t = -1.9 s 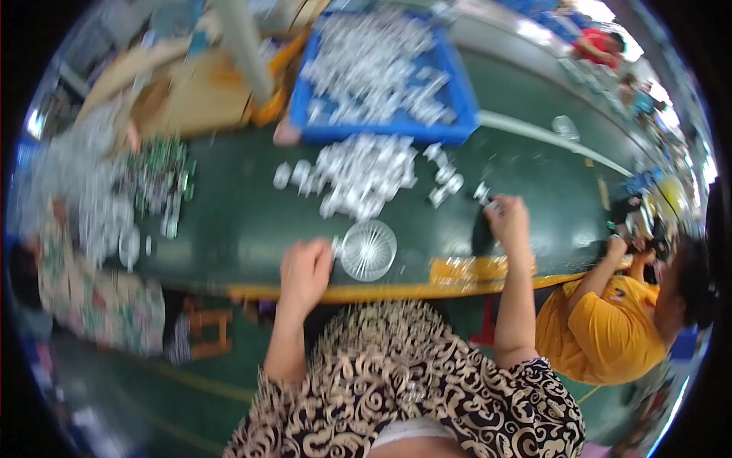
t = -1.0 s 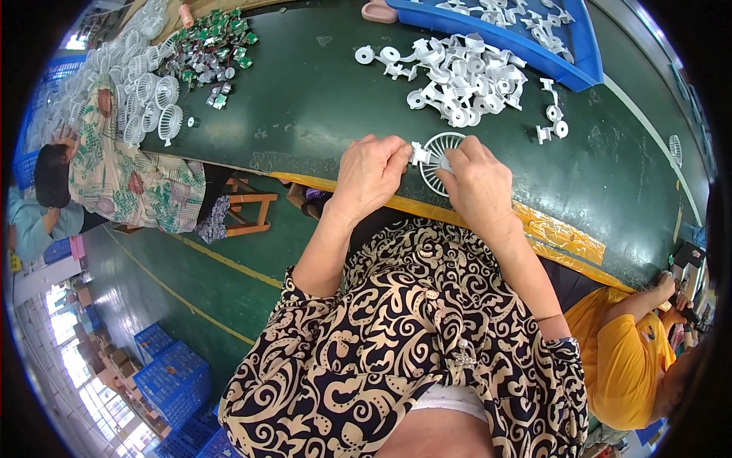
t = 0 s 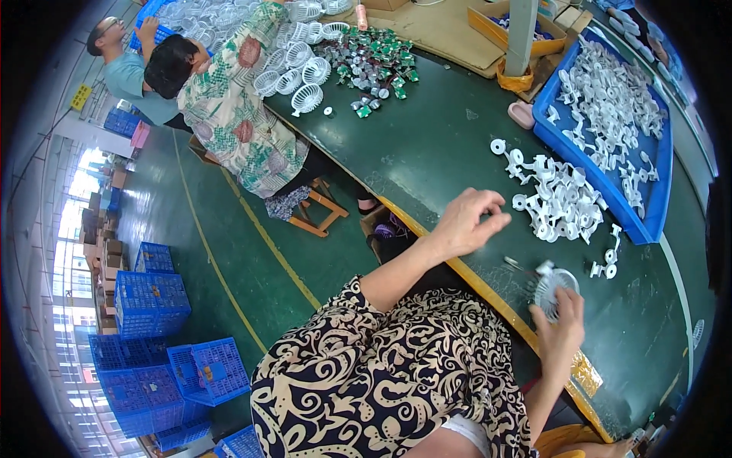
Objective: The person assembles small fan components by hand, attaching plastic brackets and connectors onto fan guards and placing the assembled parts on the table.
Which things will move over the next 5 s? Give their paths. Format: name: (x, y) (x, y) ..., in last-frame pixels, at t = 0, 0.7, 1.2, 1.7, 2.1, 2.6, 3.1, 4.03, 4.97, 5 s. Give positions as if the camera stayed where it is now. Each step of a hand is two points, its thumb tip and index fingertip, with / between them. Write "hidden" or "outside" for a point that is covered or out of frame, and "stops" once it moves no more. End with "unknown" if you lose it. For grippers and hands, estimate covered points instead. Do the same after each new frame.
white round fan guard: (556, 294) (631, 375) (631, 375) (631, 375) (631, 375) hidden hidden hidden hidden hidden
white plastic bracket: hidden (597, 264) (597, 264) (603, 257) (602, 258) (608, 261) (604, 268) (569, 279) (588, 303) (591, 303)
left hand: (504, 221)/(499, 203) (474, 197)/(477, 189) (552, 238)/(554, 208) (539, 220)/(534, 181) (541, 206)/(541, 188) (557, 246)/(564, 230) (467, 202)/(467, 187) (453, 198)/(453, 194) (462, 214)/(466, 207) (462, 215)/(466, 208)
right hand: (535, 310)/(558, 291) (601, 264)/(610, 262) (594, 260)/(604, 256) (603, 253)/(609, 253) (605, 253)/(611, 254) (613, 258)/(617, 255) (612, 261)/(615, 255) (570, 264)/(575, 256) (599, 301)/(604, 297) (598, 299)/(603, 296)

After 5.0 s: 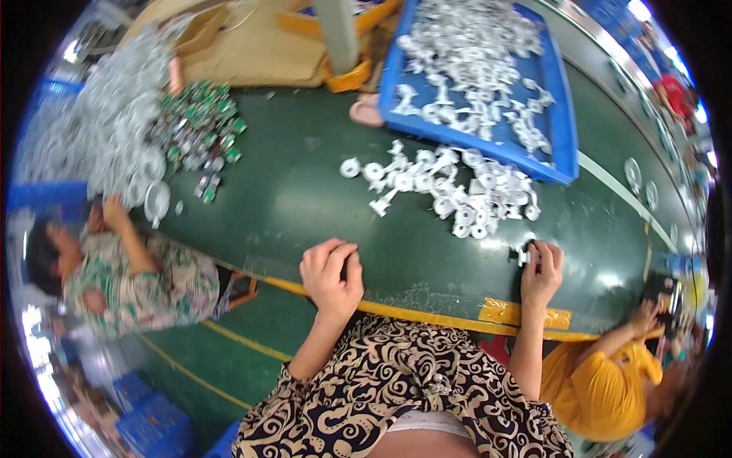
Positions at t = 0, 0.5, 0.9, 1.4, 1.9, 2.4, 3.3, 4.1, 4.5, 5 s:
white round fan guard: (157, 200) (157, 200) (157, 200) (157, 200) (157, 200) (157, 200) (157, 200) (157, 200) (283, 187) (413, 257)
white plastic bracket: (527, 255) (519, 255) (521, 248) (522, 240) (519, 245) (525, 249) (528, 252) (526, 262) (524, 260) (524, 256)
left hand: (353, 254)/(353, 248) (358, 264)/(358, 257) (357, 252)/(355, 245) (358, 243)/(358, 238) (356, 246)/(356, 242) (358, 248)/(358, 243) (362, 248)/(362, 245) (321, 250)/(319, 241) (284, 221)/(273, 207) (399, 294)/(407, 259)

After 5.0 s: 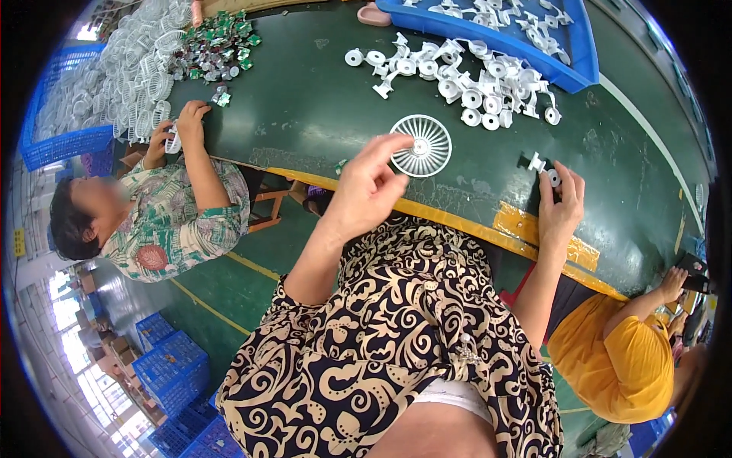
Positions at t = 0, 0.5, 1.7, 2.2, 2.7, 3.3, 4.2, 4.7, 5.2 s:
white round fan guard: (420, 145) (421, 153) (444, 164) (449, 162) (619, 199) (646, 215) stops
white round fan guard: (173, 137) (173, 137) (173, 137) (173, 137) (173, 137) (276, 84) (437, 172) stops
white plastic bracket: (546, 171) (545, 172) (425, 161) (437, 160) (610, 184) hidden hidden hidden hidden
white plastic bracket: hidden hidden hidden hidden hidden (576, 147) (554, 167) (435, 167) (430, 165)
left hand: (402, 180)/(409, 140) (381, 156)/(376, 143) (403, 157)/(399, 154) (425, 148)/(406, 123) (396, 150)/(392, 129) (282, 107)/(273, 88) (399, 184)/(401, 141) (395, 171)/(405, 152) (392, 171)/(392, 162)
right hand: (546, 174)/(556, 163) (544, 176)/(557, 166) (446, 176)/(447, 167) (433, 176)/(444, 159) (587, 177)/(599, 175) (567, 161)/(570, 159) (552, 174)/(564, 167) (442, 181)/(455, 163) (440, 178)/(451, 162)

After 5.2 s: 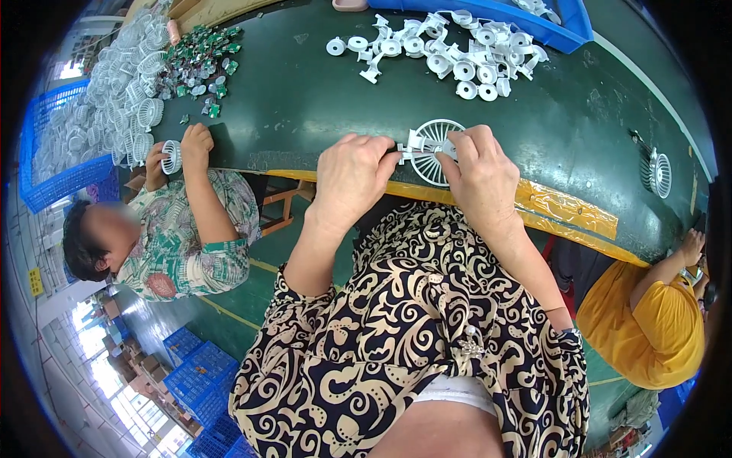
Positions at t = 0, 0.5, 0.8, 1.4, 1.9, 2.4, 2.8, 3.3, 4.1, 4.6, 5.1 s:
white round fan guard: (440, 151) (438, 149) (437, 149) (438, 150) (439, 149) (438, 147) (592, 163) (642, 190) stops
white round fan guard: (172, 157) (172, 157) (172, 157) (172, 157) (172, 157) (172, 157) (172, 157) (409, 134) (435, 139) (449, 143) (447, 139)
white plastic bracket: (431, 144) (426, 149) (421, 149) (425, 144) (430, 147) (426, 146) (582, 147) hidden hidden hidden hidden
white plastic bracket: hidden hidden hidden hidden hidden hidden hidden (535, 60) (547, 135) (441, 141) (442, 138)
left hand: (392, 155)/(391, 147) (392, 153)/(394, 150) (391, 151)/(395, 148) (415, 136)/(392, 114) (423, 141)/(400, 121) (418, 142)/(399, 122) (296, 99)/(276, 86) (430, 184)/(425, 134) (394, 159)/(401, 133) (403, 144)/(410, 139) (409, 161)/(408, 157)
right hand: (444, 157)/(452, 138) (442, 161)/(447, 144) (440, 159)/(444, 150) (438, 153)/(445, 147) (442, 155)/(449, 149) (436, 159)/(446, 152) (591, 165)/(604, 159) (547, 75)/(545, 51) (548, 142)/(558, 131) (451, 153)/(459, 133) (454, 149)/(462, 130)

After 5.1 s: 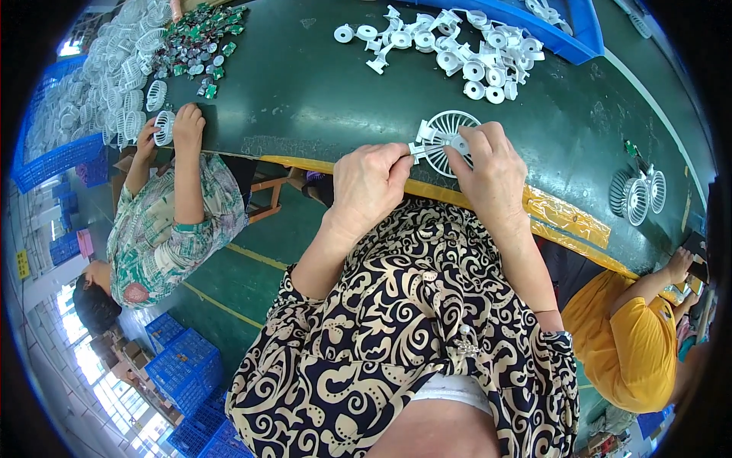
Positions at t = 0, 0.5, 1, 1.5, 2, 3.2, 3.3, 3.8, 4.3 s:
white round fan guard: (453, 142) (453, 147) (452, 147) (466, 157) (626, 180) stops
white round fan guard: (164, 127) (164, 127) (164, 127) (164, 127) (164, 127) (268, 87) (308, 92) (448, 140) (462, 151)
white plastic bracket: (443, 137) (439, 145) (439, 141) (452, 151) hidden hidden hidden hidden hidden
white plastic bracket: hidden hidden hidden hidden hidden (532, 139) (533, 151) (550, 154) (502, 151)
left hand: (407, 159)/(405, 154) (406, 143)/(407, 137) (431, 134)/(405, 123) (439, 145)/(415, 107) (420, 136)/(420, 117) (264, 93)/(259, 85) (299, 105)/(297, 106) (412, 155)/(412, 126) (409, 143)/(405, 136)
right hand: (454, 150)/(465, 131) (450, 159)/(457, 144) (453, 155)/(458, 151) (452, 188)/(466, 157) (544, 123)/(563, 120) (548, 129)/(547, 138) (543, 153)/(549, 155) (548, 163)/(561, 153) (503, 165)/(517, 146)

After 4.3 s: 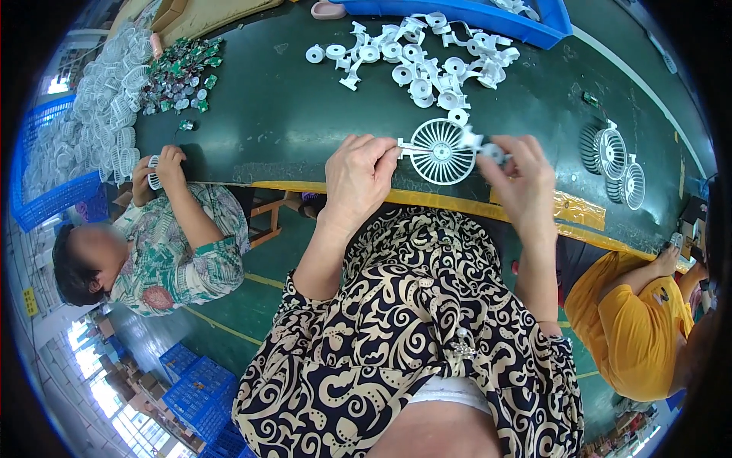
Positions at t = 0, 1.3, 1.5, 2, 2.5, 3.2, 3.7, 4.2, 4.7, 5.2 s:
white round fan guard: (441, 151) (556, 159) (602, 152) (626, 159) stops
white round fan guard: (154, 172) (154, 172) (154, 172) (154, 172) (233, 109) (385, 162) (411, 167) (412, 175) (400, 163) (407, 168)
white plastic bracket: (483, 147) (541, 143) (593, 137) hidden hidden hidden hidden hidden hidden hidden
white plastic bracket: hidden hidden hidden (506, 56) (512, 61) (520, 102) (525, 111) (509, 99) (515, 139) (526, 156)
left hand: (392, 151)/(389, 145) (414, 133)/(418, 118) (416, 138)/(423, 128) (373, 147)/(376, 137) (238, 125)/(233, 105) (421, 181)/(423, 144) (445, 214)/(443, 166) (408, 198)/(408, 129) (390, 180)/(385, 123) (397, 181)/(414, 125)
right hand: (486, 159)/(497, 140) (542, 175)/(559, 160) (589, 157)/(603, 153) (516, 63)/(511, 47) (517, 56)/(510, 45) (537, 108)/(532, 102) (523, 117)/(530, 104) (503, 112)/(511, 83) (516, 139)/(526, 113) (524, 157)/(533, 147)

